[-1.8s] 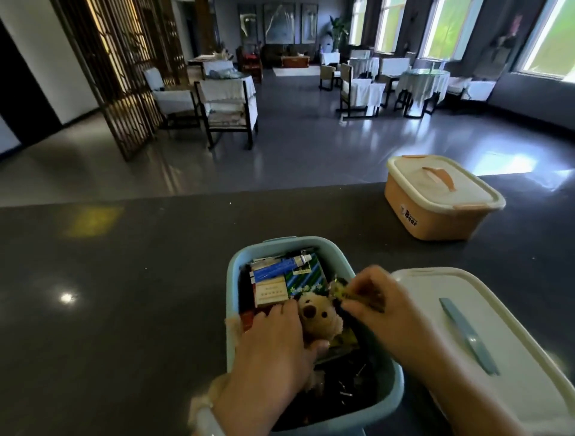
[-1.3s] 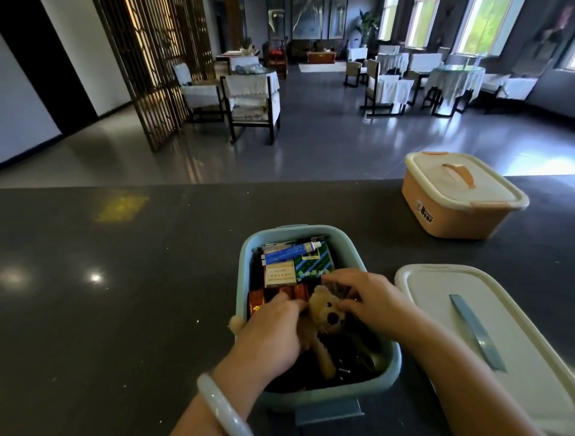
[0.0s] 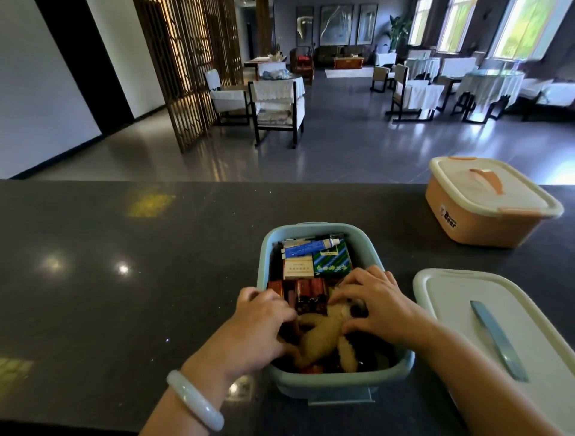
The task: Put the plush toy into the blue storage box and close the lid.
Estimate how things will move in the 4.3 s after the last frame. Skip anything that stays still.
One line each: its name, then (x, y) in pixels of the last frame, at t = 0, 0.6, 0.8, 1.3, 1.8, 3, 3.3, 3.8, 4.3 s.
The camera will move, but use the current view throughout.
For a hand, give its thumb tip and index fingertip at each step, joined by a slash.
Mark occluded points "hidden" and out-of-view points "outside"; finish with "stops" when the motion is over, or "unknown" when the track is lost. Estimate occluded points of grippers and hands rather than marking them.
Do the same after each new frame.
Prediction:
tan plush teddy bear: (323, 335) (318, 339) (318, 340) (319, 338) (348, 322) (321, 330) (321, 330) (321, 330) hidden
cream lid with blue handle: (499, 340) (499, 340) (499, 340) (499, 340) (499, 340) (516, 344) (514, 344) (544, 284) (359, 270)
left hand: (306, 344)/(305, 331) (286, 331)/(290, 328) (285, 330)/(294, 324) (296, 324)/(305, 324) (344, 301)/(347, 277) (482, 324)/(453, 299) (476, 324)/(417, 303) (474, 270)/(423, 228) (315, 259)/(267, 226)
right hand: (335, 323)/(324, 296) (327, 331)/(319, 307) (327, 330)/(318, 307) (325, 331)/(316, 306) (377, 287)/(371, 262) (547, 327)/(541, 310) (547, 330)/(541, 313) (566, 267)/(565, 242) (400, 253)/(402, 231)

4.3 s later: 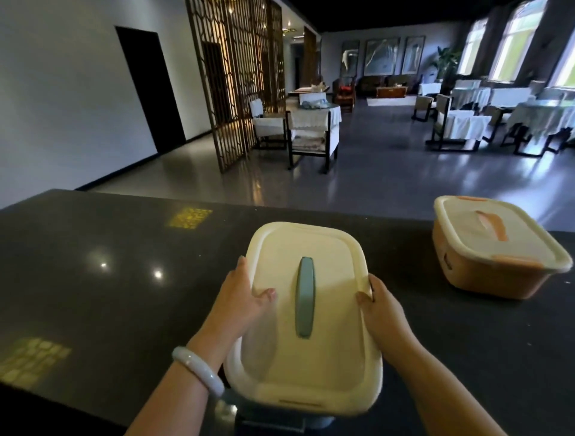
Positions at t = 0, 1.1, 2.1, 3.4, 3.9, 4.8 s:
cream lid with blue handle: (305, 301) (284, 314) (277, 315) (295, 319) (293, 317) (286, 312)
left hand: (276, 286)/(241, 252) (250, 292)/(254, 262) (281, 312)/(283, 281) (291, 287)/(292, 259) (291, 284)/(293, 260) (277, 292)/(276, 268)
right hand: (359, 290)/(368, 269) (335, 306)/(341, 269) outside/(273, 333) (293, 254)/(303, 246) (295, 256)/(295, 253) (318, 298)/(337, 269)

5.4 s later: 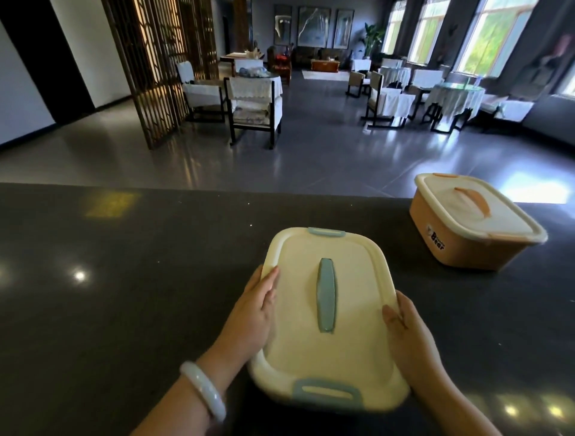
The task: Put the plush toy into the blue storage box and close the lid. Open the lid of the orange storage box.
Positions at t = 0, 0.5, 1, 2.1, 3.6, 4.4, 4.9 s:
blue storage box: (325, 406) (322, 317) (329, 270) (316, 229) (316, 224) stops
cream lid with blue handle: (327, 298) (324, 241) (320, 220) (315, 188) stops
orange storage box: (465, 247) (465, 247) (465, 247) (465, 247) (475, 261) (391, 384) outside
cream lid with orange handle: (475, 205) (475, 205) (475, 205) (475, 205) (465, 214) (387, 294) (164, 323)
left hand: (275, 288)/(281, 263) (288, 264)/(245, 255) (267, 216)/(246, 204) (272, 172)/(267, 175) (463, 224)/(450, 217) (346, 306)/(331, 299) (41, 391)/(52, 375)
right hand: (383, 306)/(386, 289) (365, 259)/(377, 250) (368, 207)/(373, 197) (366, 187)/(372, 182) (518, 232)/(537, 232) (462, 312)/(457, 327) (207, 351)/(214, 355)

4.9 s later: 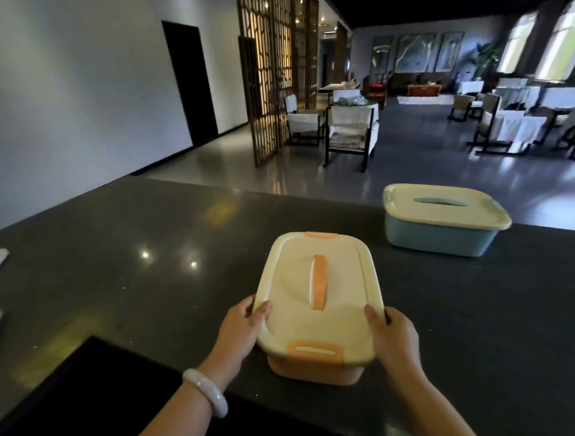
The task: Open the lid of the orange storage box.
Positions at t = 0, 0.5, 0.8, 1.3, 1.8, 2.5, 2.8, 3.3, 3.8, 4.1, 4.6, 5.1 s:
orange storage box: (316, 367) (280, 355) stops
cream lid with orange handle: (319, 288) (293, 278) (295, 280) (305, 283) (310, 288) (312, 296) (311, 296) (309, 293) (306, 284) (363, 258) (475, 333) (445, 358)
left hand: (270, 302)/(267, 298) (248, 281)/(228, 265) (268, 277)/(256, 255) (271, 279)/(259, 255) (273, 274)/(263, 251) (294, 257)/(291, 237) (294, 257)/(290, 237) (293, 254)/(289, 236) (259, 258)/(245, 250) (316, 232)/(296, 211) (433, 311)/(405, 282) (414, 339)/(382, 309)
right hand: (370, 306)/(371, 312) (302, 301)/(308, 284) (275, 335)/(275, 319) (271, 347)/(272, 336) (286, 311)/(290, 300) (309, 229)/(307, 234) (310, 225)/(309, 233) (328, 276)/(358, 260) (328, 289)/(357, 273) (395, 261)/(423, 248) (546, 350)/(556, 334) (509, 382)/(520, 369)

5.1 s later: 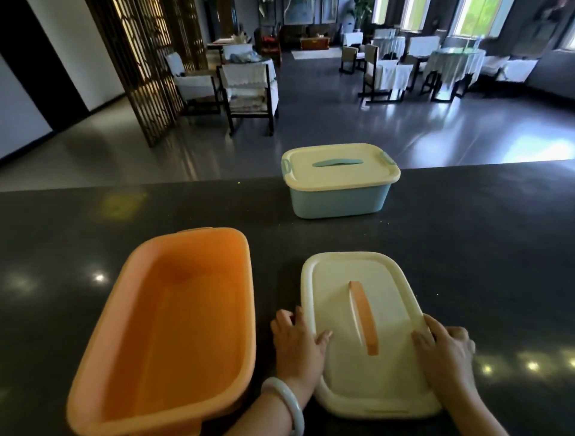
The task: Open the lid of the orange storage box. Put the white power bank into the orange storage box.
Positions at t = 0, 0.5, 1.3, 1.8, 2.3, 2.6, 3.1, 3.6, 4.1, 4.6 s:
orange storage box: (175, 328) (175, 328) (122, 344) (103, 353) (73, 333) stops
cream lid with orange handle: (365, 324) (349, 304) stops
left hand: (332, 326)/(297, 300) (237, 264)/(228, 241) outside/(7, 341) outside outside outside outside outside outside outside
right hand: (419, 336)/(425, 318) (317, 280)/(319, 261) (143, 326)/(185, 285) (139, 323)/(187, 290) outside outside outside outside outside outside

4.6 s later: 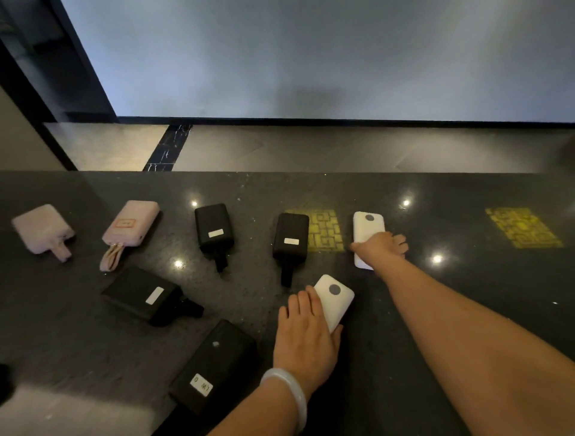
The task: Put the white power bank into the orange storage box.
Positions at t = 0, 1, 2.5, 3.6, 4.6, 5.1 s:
white power bank: (329, 304) (359, 362) hidden hidden hidden hidden
left hand: (341, 321)/(309, 280) (385, 409)/(342, 351) unknown

